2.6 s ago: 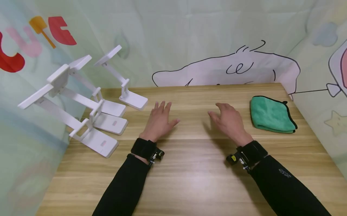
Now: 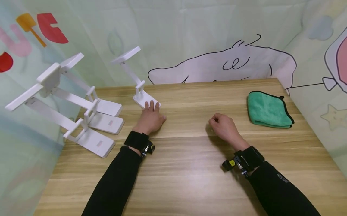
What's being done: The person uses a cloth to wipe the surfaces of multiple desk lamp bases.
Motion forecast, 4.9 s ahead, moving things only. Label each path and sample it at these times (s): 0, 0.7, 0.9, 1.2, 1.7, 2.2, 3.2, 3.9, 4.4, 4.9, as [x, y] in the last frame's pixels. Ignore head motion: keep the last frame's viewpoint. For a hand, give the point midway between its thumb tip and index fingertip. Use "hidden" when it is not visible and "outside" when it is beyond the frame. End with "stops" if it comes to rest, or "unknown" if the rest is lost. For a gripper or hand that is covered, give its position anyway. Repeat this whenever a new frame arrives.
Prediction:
white folding desk lamp: [140, 84] [168, 91] [173, 91] [180, 94] [189, 96] stops
green cloth with black trim: [269, 110] [269, 110] [269, 110] [269, 110] [269, 110] [269, 110] [268, 108] [261, 110] [242, 116] [238, 119]
left hand: [166, 109] [186, 122] [188, 123] [190, 126] [195, 129] [191, 126] stops
right hand: [214, 121] [215, 122] [215, 122] [215, 122] [216, 122] [224, 119] [257, 103] [249, 106] [232, 112] [231, 114]

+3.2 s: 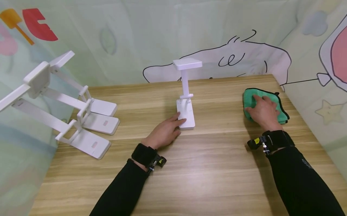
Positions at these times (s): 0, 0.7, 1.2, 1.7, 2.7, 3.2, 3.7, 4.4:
green cloth with black trim: [264, 105] [257, 107] [239, 113] [234, 116] [200, 111] [191, 111] [199, 119] [190, 112]
right hand: [253, 100] [245, 103] [228, 110] [227, 112] [205, 108] [193, 110] [198, 116] [192, 111]

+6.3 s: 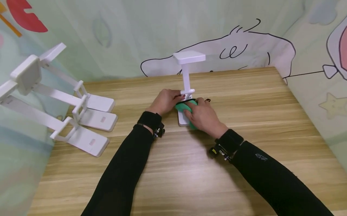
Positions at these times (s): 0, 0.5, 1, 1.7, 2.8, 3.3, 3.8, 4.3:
green cloth with black trim: [188, 109] [192, 116] [205, 116] [200, 105] [205, 106] [197, 117] [195, 105] [195, 124]
right hand: [190, 106] [194, 115] [205, 110] [204, 102] [205, 104] [199, 116] [199, 103] [197, 124]

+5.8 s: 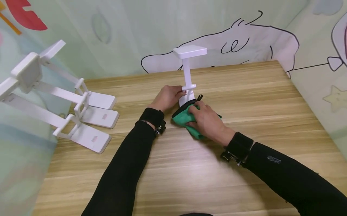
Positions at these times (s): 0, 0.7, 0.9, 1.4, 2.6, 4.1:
green cloth with black trim: [190, 120] [214, 115] [212, 105] [197, 124] [205, 113] [201, 106]
right hand: [192, 118] [221, 108] [215, 99] [197, 117] [202, 107] [205, 99]

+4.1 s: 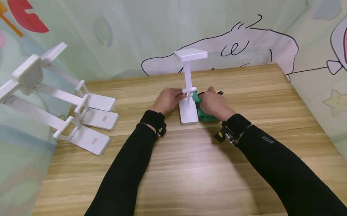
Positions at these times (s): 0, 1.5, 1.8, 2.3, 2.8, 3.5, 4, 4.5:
green cloth with black trim: [201, 109] [198, 98] [199, 100] [201, 102] [203, 116] [198, 139] [199, 127] [186, 115]
left hand: [189, 97] [190, 97] [189, 97] [189, 97] [190, 97] [189, 95] [180, 102] [191, 109]
right hand: [205, 101] [195, 91] [196, 91] [204, 96] [207, 115] [200, 133] [204, 119] [191, 111]

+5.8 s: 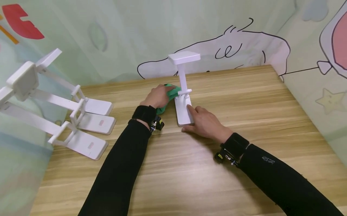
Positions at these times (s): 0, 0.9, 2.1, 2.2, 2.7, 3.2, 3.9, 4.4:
green cloth with black trim: [170, 95] [173, 95] [181, 107] [181, 110] [169, 112] [179, 122] [181, 120] [171, 122]
left hand: [175, 92] [176, 95] [182, 111] [182, 114] [173, 107] [182, 119] [185, 117] [173, 116]

